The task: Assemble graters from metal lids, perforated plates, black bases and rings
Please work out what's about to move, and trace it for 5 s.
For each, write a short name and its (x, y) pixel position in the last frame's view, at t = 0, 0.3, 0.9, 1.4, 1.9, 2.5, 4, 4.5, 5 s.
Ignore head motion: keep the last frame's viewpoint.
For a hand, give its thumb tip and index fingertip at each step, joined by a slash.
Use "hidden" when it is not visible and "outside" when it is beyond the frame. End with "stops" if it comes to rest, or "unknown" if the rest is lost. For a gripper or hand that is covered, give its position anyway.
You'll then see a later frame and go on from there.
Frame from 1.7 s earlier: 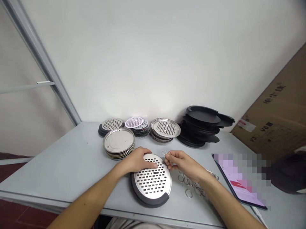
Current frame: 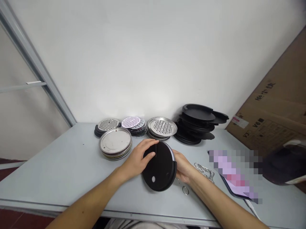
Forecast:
steel grater with black base: (159, 167) (159, 168) (154, 176) (151, 181) (151, 181) (151, 181) (152, 184) stops
small metal ring: hidden hidden hidden (159, 154) (154, 151) (153, 155) (152, 156) stops
left hand: (155, 152)/(160, 141) (155, 155)/(156, 142) (151, 157)/(153, 152) (150, 160)/(151, 157) (149, 153)/(151, 152) (150, 154)/(153, 155) (148, 158)/(152, 160) (149, 159)/(152, 161) (150, 159)/(155, 160)
right hand: (161, 152)/(161, 152) (162, 152)/(162, 153) (161, 151)/(162, 155) (160, 155)/(158, 159) (159, 152)/(154, 152) (158, 155)/(155, 156) (159, 160)/(153, 161) (159, 160)/(156, 163) (160, 160)/(157, 164)

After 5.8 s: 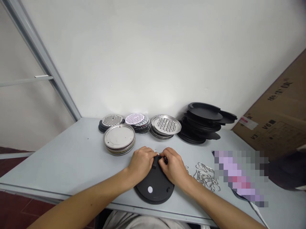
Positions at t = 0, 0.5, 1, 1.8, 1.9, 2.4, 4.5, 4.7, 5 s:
steel grater with black base: (154, 181) (154, 179) (154, 179) (153, 179) (153, 179) (154, 179) (148, 175) (152, 177) (156, 182)
small metal ring: (158, 154) (158, 152) (160, 152) (160, 151) (159, 151) (157, 153) (153, 144) (151, 143) (154, 147)
left hand: (153, 156)/(158, 157) (152, 151)/(157, 150) (155, 150)/(159, 151) (159, 152)/(162, 150) (158, 154)/(161, 151) (153, 152)/(156, 154) (154, 144)/(153, 143) (155, 141)/(150, 141) (156, 143)/(152, 142)
right hand: (164, 158)/(161, 161) (165, 155)/(160, 152) (164, 150)/(162, 148) (164, 149)/(161, 145) (163, 150)/(160, 147) (162, 150)/(160, 151) (157, 155)/(158, 160) (157, 156)/(158, 159) (157, 159)/(155, 149)

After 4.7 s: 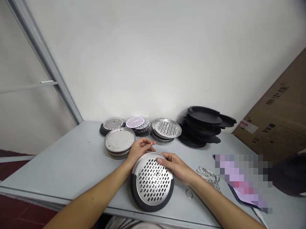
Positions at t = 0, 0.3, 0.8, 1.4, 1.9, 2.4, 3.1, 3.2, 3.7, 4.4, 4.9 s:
steel grater with black base: (153, 181) (157, 186) (156, 186) (156, 188) (158, 182) (162, 172) (162, 173) (162, 172) (162, 172) (161, 153) (152, 135)
left hand: (155, 145)/(151, 144) (157, 146)/(153, 146) (156, 147)/(153, 146) (156, 149)/(155, 147) (156, 145)/(157, 143) (162, 152)/(163, 153) (162, 156)/(161, 155) (163, 156)/(161, 155) (162, 154)/(161, 154) (150, 138)/(156, 139) (144, 133)/(145, 133)
right hand: (158, 159)/(158, 163) (158, 163)/(156, 153) (157, 166)/(155, 154) (158, 169)/(151, 155) (160, 162)/(154, 150) (166, 149)/(161, 143) (167, 148)/(161, 145) (167, 148)/(161, 145) (167, 148)/(162, 144) (172, 147)/(167, 137) (180, 139)/(171, 134)

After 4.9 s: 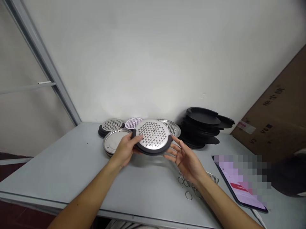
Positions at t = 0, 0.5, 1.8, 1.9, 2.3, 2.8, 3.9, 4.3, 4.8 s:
steel grater with black base: (152, 137) (113, 114) (111, 122) stops
left hand: (143, 135)/(144, 135) (106, 115)/(106, 117) (105, 122)/(99, 126) (104, 120)/(96, 122) (121, 147)/(122, 149) (145, 141)/(146, 142) (135, 138)/(132, 143) (134, 139)/(132, 143) (131, 139)/(130, 142)
right hand: (179, 140)/(171, 136) (175, 144)/(167, 138) (172, 146)/(164, 144) (172, 146)/(164, 145) (169, 147)/(161, 148) (161, 155)/(160, 157) (158, 161)/(157, 163) stops

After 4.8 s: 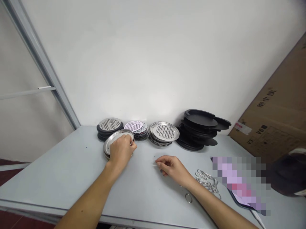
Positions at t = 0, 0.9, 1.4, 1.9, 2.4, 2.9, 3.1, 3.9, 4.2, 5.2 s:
round metal lid: (118, 142) (161, 166) (156, 173) (155, 173) (155, 176) (154, 178) (154, 175) stops
left hand: (130, 142)/(130, 145) (163, 186)/(162, 188) (158, 197)/(158, 193) (145, 153)/(152, 152) (147, 156)/(150, 156) (145, 158)/(150, 156) (142, 160)/(145, 157) (149, 162)/(145, 157) stops
right hand: (158, 163)/(156, 164) (168, 148)/(164, 151) (164, 157)/(161, 159) (168, 154)/(165, 152) (166, 162)/(162, 157) (166, 163)/(162, 158) (166, 158)/(162, 153) (157, 167)/(161, 180) (155, 171)/(159, 182) (158, 161)/(161, 175)

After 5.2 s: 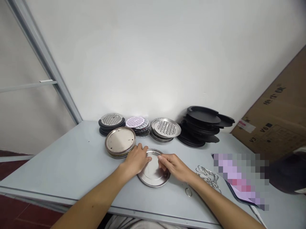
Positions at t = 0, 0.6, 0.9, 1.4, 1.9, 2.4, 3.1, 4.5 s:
pale lilac perforated plate: (135, 122) (135, 122) (137, 120) (136, 121) (138, 121) (150, 124) (164, 149) (157, 173)
left hand: (150, 157)/(147, 151) (147, 140)/(145, 140) (141, 126)/(139, 123) (137, 127)/(137, 123) (139, 126)/(139, 124) (150, 135)/(152, 134) (151, 143)/(154, 143) (159, 177)/(161, 165)
right hand: (160, 156)/(162, 169) (161, 154)/(161, 164) (160, 155)/(160, 165) (160, 155)/(163, 164) (161, 155)/(162, 162) (171, 142)/(167, 146) (172, 142)/(169, 139) (160, 158)/(159, 158)

